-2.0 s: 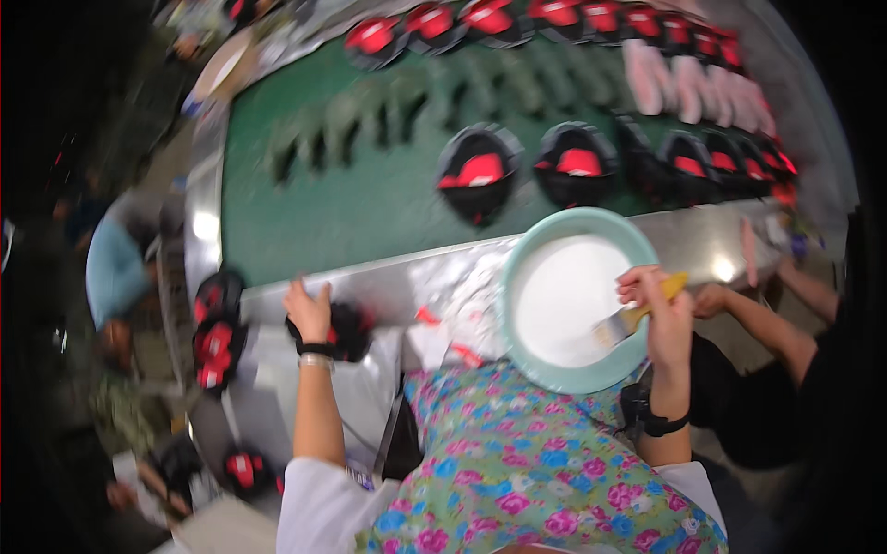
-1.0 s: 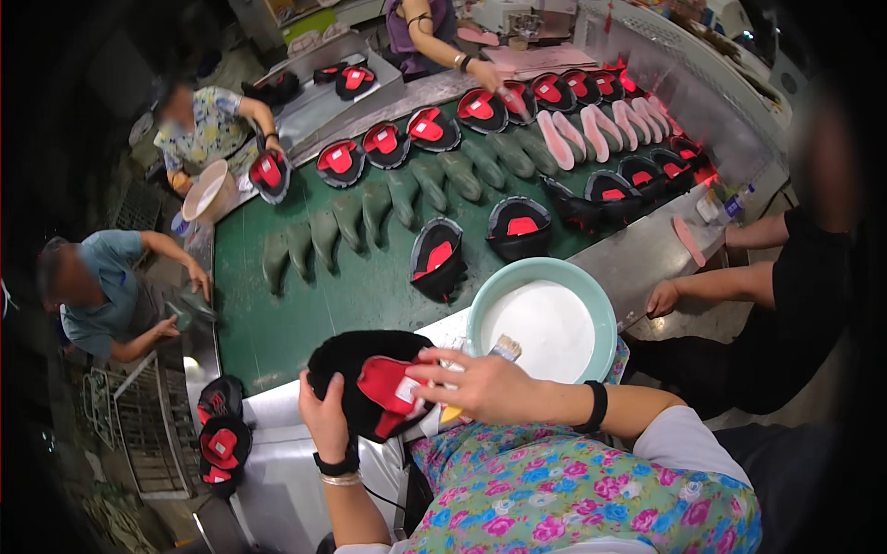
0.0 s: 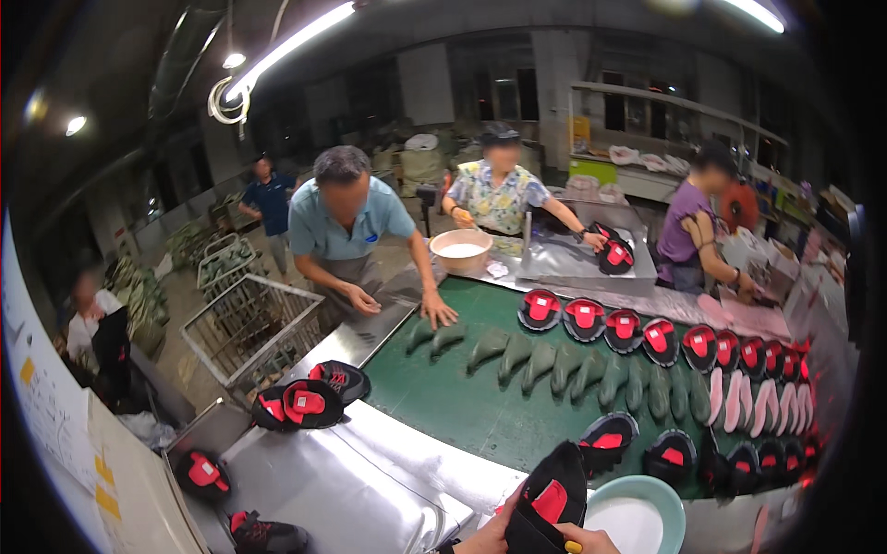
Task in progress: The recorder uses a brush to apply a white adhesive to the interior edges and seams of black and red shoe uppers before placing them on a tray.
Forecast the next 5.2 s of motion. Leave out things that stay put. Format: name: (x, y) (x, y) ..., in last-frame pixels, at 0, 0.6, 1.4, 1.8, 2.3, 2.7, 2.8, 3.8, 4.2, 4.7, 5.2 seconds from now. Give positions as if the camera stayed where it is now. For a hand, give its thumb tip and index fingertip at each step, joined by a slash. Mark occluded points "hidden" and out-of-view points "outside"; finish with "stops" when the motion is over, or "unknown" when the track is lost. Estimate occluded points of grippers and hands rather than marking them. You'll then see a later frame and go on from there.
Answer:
yellow-handled glue brush: (572, 546) (648, 530) (628, 537) (625, 540) outside (635, 517) (599, 509) (620, 509) (619, 538) (635, 524) (590, 533)
black and red shoe upper: (549, 501) outside (559, 539) (558, 540) (554, 505) (522, 517) (516, 530) (500, 496) (540, 433) (558, 438) (558, 438)
left hand: (541, 496)/(533, 457) outside (479, 552)/(491, 542) (487, 545)/(499, 536) (507, 514)/(510, 505) (489, 503)/(504, 500) (499, 509)/(516, 513) (462, 466)/(477, 466) (530, 446)/(533, 436) (289, 419)/(288, 405) (284, 548)/(265, 503)
right hand: (528, 553)/(537, 522) (652, 515)/(649, 522) (622, 542)/(630, 534) (622, 539)/(627, 540) (593, 553)/outside (628, 520)/(630, 517) (595, 516)/(597, 506) (628, 493)/(620, 507) (636, 526)/(629, 533) (655, 499)/(641, 504) (602, 502)/(590, 508)

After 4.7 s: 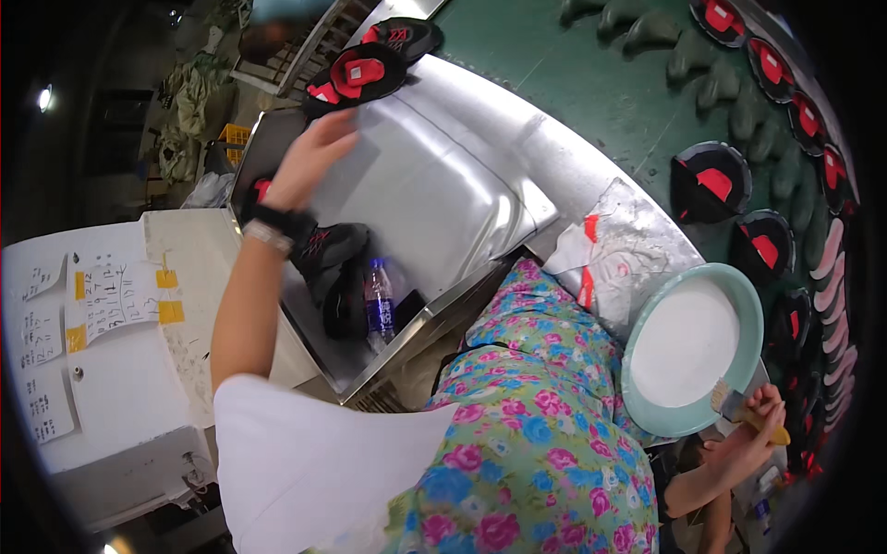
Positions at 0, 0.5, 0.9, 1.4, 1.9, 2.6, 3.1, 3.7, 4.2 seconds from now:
yellow-handled glue brush: (748, 414) (720, 406) (707, 419) (712, 421) (715, 405) (738, 383) (684, 294) (577, 335) (681, 365)
black and red shoe upper: (330, 252) (330, 252) (314, 243) (458, 151) (592, 99) (633, 176) (631, 165) (615, 231) (499, 331)
black and red shoe upper: (346, 305) (346, 305) (336, 302) (414, 202) (479, 101) (513, 77) (549, 65) stops
black and red shoe upper: hidden hidden hidden (335, 147) (307, 173) stops
left hand: (357, 137)/(355, 114) (383, 299)/(356, 247) (333, 292)/(310, 257) (410, 179)/(448, 142) (449, 78)/(451, 50) (610, 119)/(604, 104) (597, 140)/(595, 118) (568, 243)/(590, 163) (494, 311)/(514, 299)
right hand: (778, 407)/(766, 393) (753, 380)/(739, 371) (734, 396)/(726, 385) (737, 394)/(727, 386) (735, 380)/(722, 376) (738, 356)/(730, 352) (671, 270)/(692, 257) (564, 340)/(577, 305) (684, 357)/(681, 362)

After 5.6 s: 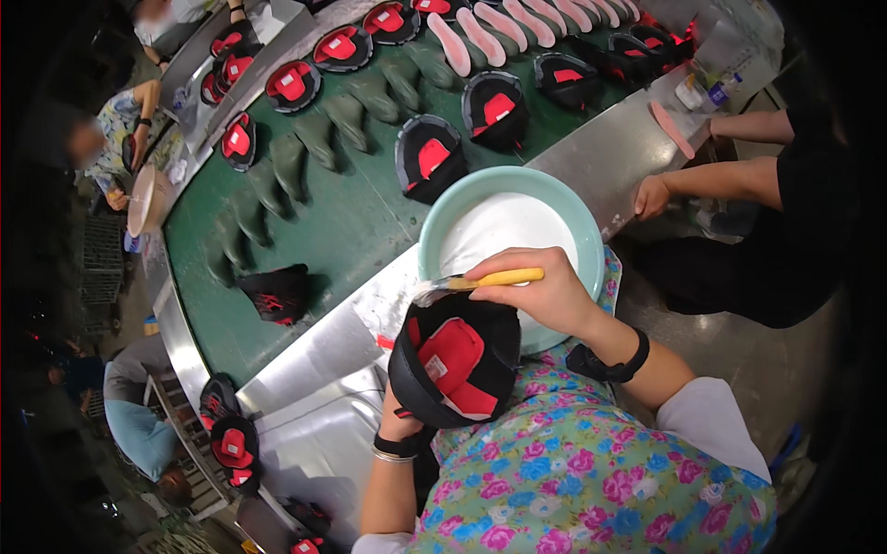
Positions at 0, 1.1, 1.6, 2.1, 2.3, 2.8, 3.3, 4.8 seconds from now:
yellow-handled glue brush: (480, 281) (482, 280) (416, 305) (518, 254) (513, 277) (471, 259) (404, 303) (345, 367)
black and red shoe upper: (455, 359) (369, 357) (418, 386) (315, 272) (352, 214) (374, 200) stops
black and red shoe upper: (276, 294) (276, 294) (276, 294) (276, 294) (276, 294) (271, 285) (236, 330) (290, 308)
black and red shoe upper: hidden hidden hidden hidden hidden hidden (241, 280) (251, 349)
left hand: (429, 375)/(410, 343) (355, 371)/(355, 348) (414, 367)/(407, 336) (315, 297)/(299, 276) (359, 244)/(340, 228) (293, 272)/(245, 293) (221, 327)/(220, 323) (274, 339)/(289, 330)
right hand: (487, 292)/(481, 274) (476, 285)/(480, 279) (413, 317)/(418, 304) (522, 226)/(522, 247) (518, 253)/(518, 271) (467, 230)/(462, 248) (386, 293)/(373, 284) (335, 379)/(298, 347)

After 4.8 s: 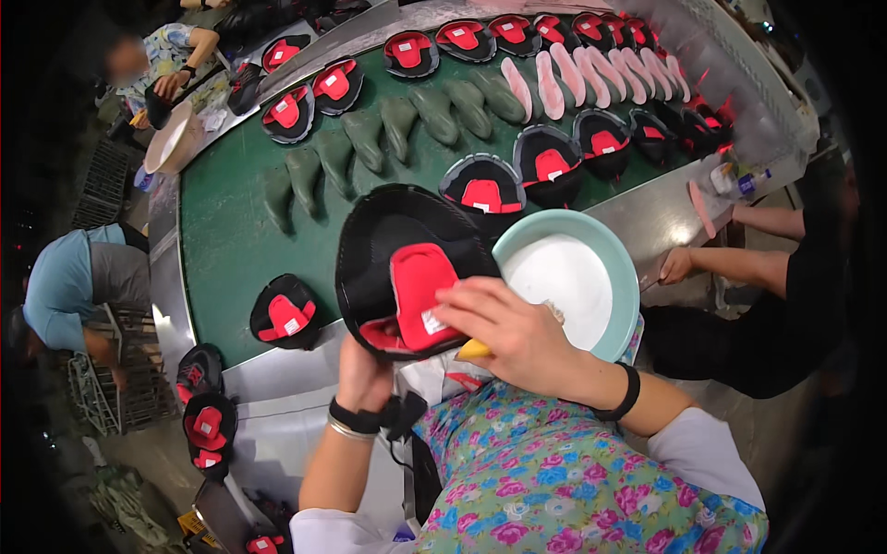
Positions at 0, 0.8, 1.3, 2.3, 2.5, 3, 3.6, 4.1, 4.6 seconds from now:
yellow-handled glue brush: (496, 339) (501, 442) (608, 314) (529, 328) (524, 317) (535, 380) (478, 354) (518, 329) (543, 302)
black and red shoe upper: (413, 271) (477, 385) (473, 451) (481, 389) (480, 387) (438, 349) (426, 422) (427, 411) (394, 217)
left hand: (368, 303)/(388, 297) (452, 430)/(427, 373) (427, 463)/(430, 435) (441, 395)/(424, 368) (435, 391)/(421, 362) (390, 361)/(380, 339) (388, 376)/(406, 354) (377, 389)/(383, 355) (395, 253)/(383, 235)
right hand: (468, 354)/(448, 311) (505, 460)/(450, 431) (588, 310)/(594, 308) (542, 330)/(537, 313) (533, 325)/(533, 311) (529, 379)/(533, 371) (486, 370)/(476, 352) (520, 318)/(523, 322) (550, 291)/(550, 294)

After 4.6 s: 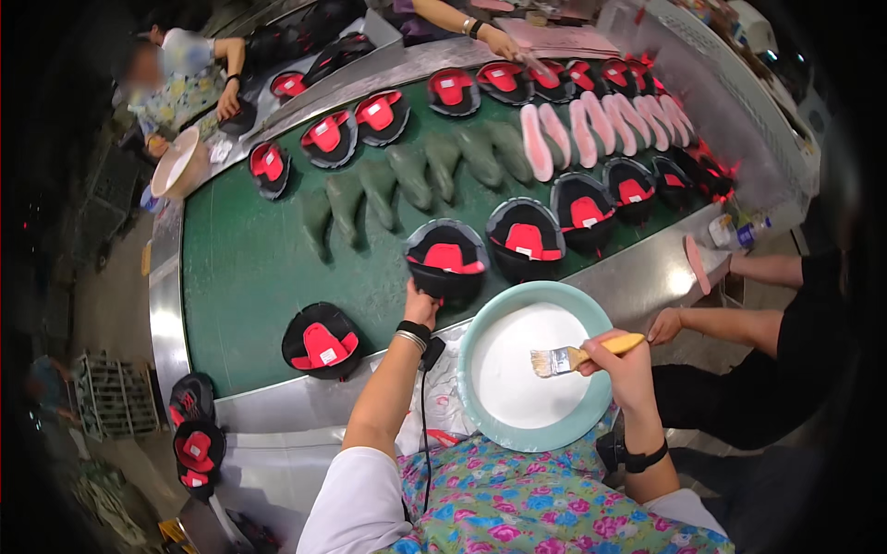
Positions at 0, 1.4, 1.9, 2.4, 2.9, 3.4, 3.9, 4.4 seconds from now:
yellow-handled glue brush: (586, 355) (476, 482) (557, 382) (544, 378) (506, 391) (484, 462) (481, 384) (378, 471)
black and red shoe upper: (323, 342) (431, 422) (427, 497) (413, 443) (418, 423) (390, 400) (393, 424) (401, 445)
left hand: (438, 291)/(426, 272) (421, 475)/(364, 413) (413, 511)/(421, 492) (406, 468)/(399, 440) (408, 437)/(402, 413) (372, 418)/(367, 396) (369, 439)/(372, 422) (374, 436)/(390, 418)
right hand: (594, 345)/(593, 348) (463, 504)/(441, 488) (543, 382)/(548, 378) (539, 385)/(542, 375) (501, 396)/(508, 387) (485, 464)/(487, 456) (479, 395)/(482, 386) (391, 476)/(374, 464)

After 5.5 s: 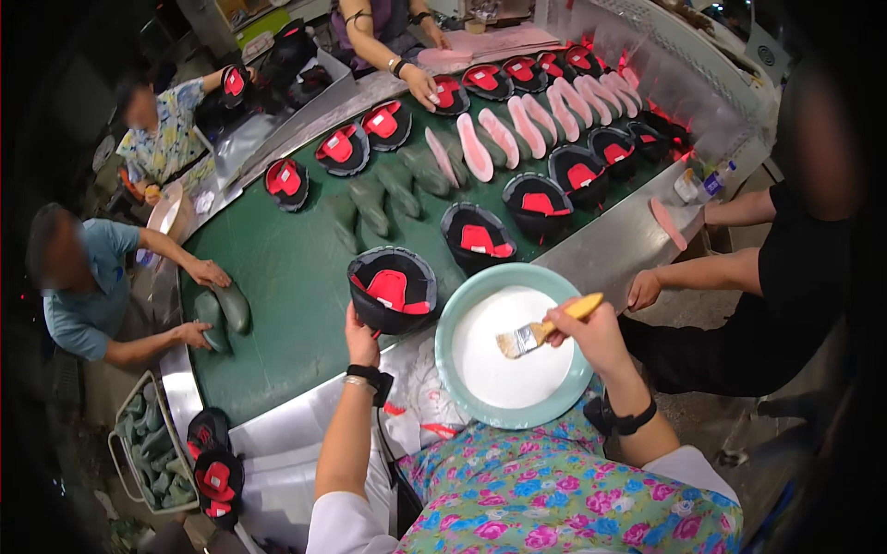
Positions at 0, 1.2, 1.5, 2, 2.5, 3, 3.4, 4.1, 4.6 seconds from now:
yellow-handled glue brush: (549, 327) (502, 360) (473, 426) (471, 419) (541, 385) (529, 342) (520, 333) (496, 390) (492, 363)
black and red shoe upper: hidden (266, 524) (314, 422) (410, 419) (254, 425) (418, 492) (429, 421) (411, 394) (396, 395)
left hand: (378, 311)/(363, 292) (293, 532)/(284, 526) (351, 469)/(343, 405) (439, 452)/(390, 405) (337, 479)/(299, 461) (404, 515)/(392, 497) (411, 436)/(409, 422) (393, 404)/(396, 393) (366, 401)/(375, 386)
right hand: (553, 314)/(550, 318) (478, 341)/(472, 339) (446, 407)/(424, 368) (459, 466)/(444, 437) (505, 397)/(495, 371) (527, 348)/(529, 340) (518, 343)/(518, 330) (487, 392)/(498, 388) (487, 369)/(493, 364)

